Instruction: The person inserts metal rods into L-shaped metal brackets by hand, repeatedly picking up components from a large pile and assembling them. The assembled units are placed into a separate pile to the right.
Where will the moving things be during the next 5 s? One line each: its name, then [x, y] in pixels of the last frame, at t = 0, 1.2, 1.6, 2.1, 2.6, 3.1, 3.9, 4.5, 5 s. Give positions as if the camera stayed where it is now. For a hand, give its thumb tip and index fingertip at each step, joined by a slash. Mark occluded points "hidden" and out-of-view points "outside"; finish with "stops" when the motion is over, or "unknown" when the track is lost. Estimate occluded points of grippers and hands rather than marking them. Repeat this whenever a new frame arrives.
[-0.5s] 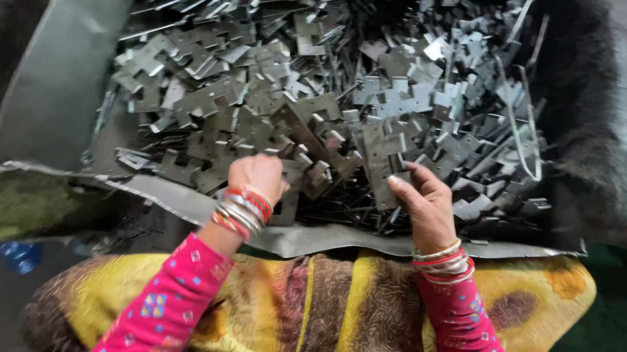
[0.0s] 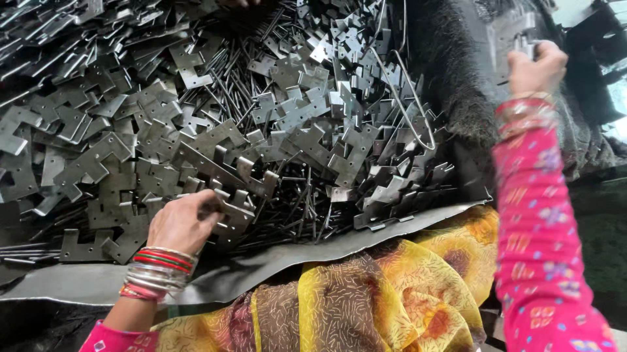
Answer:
notched steel hinge plate: [228, 217] [237, 217] [186, 212] [270, 211] [231, 219] [220, 207] [356, 131] [496, 68] [487, 72]
notched steel hinge plate: hidden [348, 175] [328, 164] [330, 167] [257, 188] [237, 224] [364, 129] [503, 68] [493, 71]
notched steel hinge plate: hidden hidden hidden hidden hidden hidden hidden [152, 184] [195, 234]
left hand: [220, 216]/[216, 205] [244, 212]/[245, 204] [209, 184]/[227, 191] [282, 219]/[278, 210] [224, 183]/[257, 184] [213, 176]/[248, 179] [203, 208]/[182, 199] [163, 195]/[138, 191] [202, 216]/[211, 218]
right hand: [512, 59]/[525, 52] [358, 161]/[349, 151] [352, 176]/[356, 156] [352, 177]/[354, 163] [287, 214]/[286, 192] [272, 226]/[260, 205] [385, 150]/[388, 138] [504, 79]/[540, 65] [328, 164]/[339, 146]

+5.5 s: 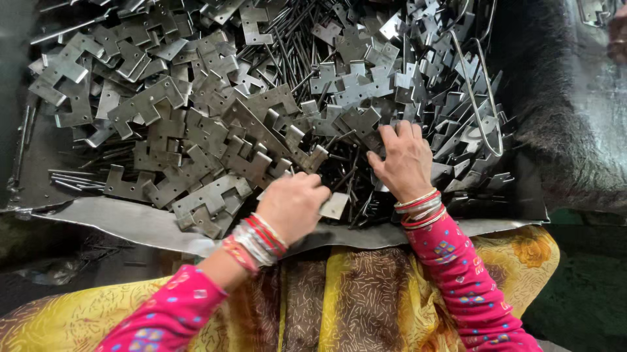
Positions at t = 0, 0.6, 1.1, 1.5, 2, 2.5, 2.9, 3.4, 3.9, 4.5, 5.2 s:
notched steel hinge plate: [328, 203] [265, 134] [277, 178] [281, 185] [363, 145] [606, 75] [608, 86] [608, 86] hidden hidden hidden
notched steel hinge plate: hidden [389, 130] [346, 134] [292, 186] [373, 144] [619, 74] [618, 89] [618, 89] hidden hidden hidden
thin steel rod: hidden [310, 197] [298, 191] hidden hidden hidden hidden hidden hidden hidden hidden
notched steel hinge plate: hidden hidden hidden hidden hidden hidden [279, 164] [214, 136] [293, 208] [284, 171] [328, 193]
thin steel rod: hidden hidden hidden hidden hidden hidden hidden hidden hidden [277, 204] [282, 190]
left hand: [316, 202]/[315, 200] [287, 158]/[299, 156] [282, 148]/[298, 153] [275, 146]/[302, 151] [265, 148]/[262, 136] [276, 180]/[292, 153] [295, 190]/[291, 179] [191, 98]/[212, 101] [309, 205]/[309, 203] [281, 175]/[285, 169] [325, 198]/[324, 193]
right hand: [370, 154]/[381, 130] [385, 137]/[393, 128] [347, 164]/[348, 148] [326, 177]/[328, 158] [382, 156]/[380, 148] [616, 87]/[626, 87] [508, 119]/[518, 112] [359, 151]/[373, 140] [359, 148]/[380, 138] [361, 141]/[381, 128] [358, 155]/[377, 134]

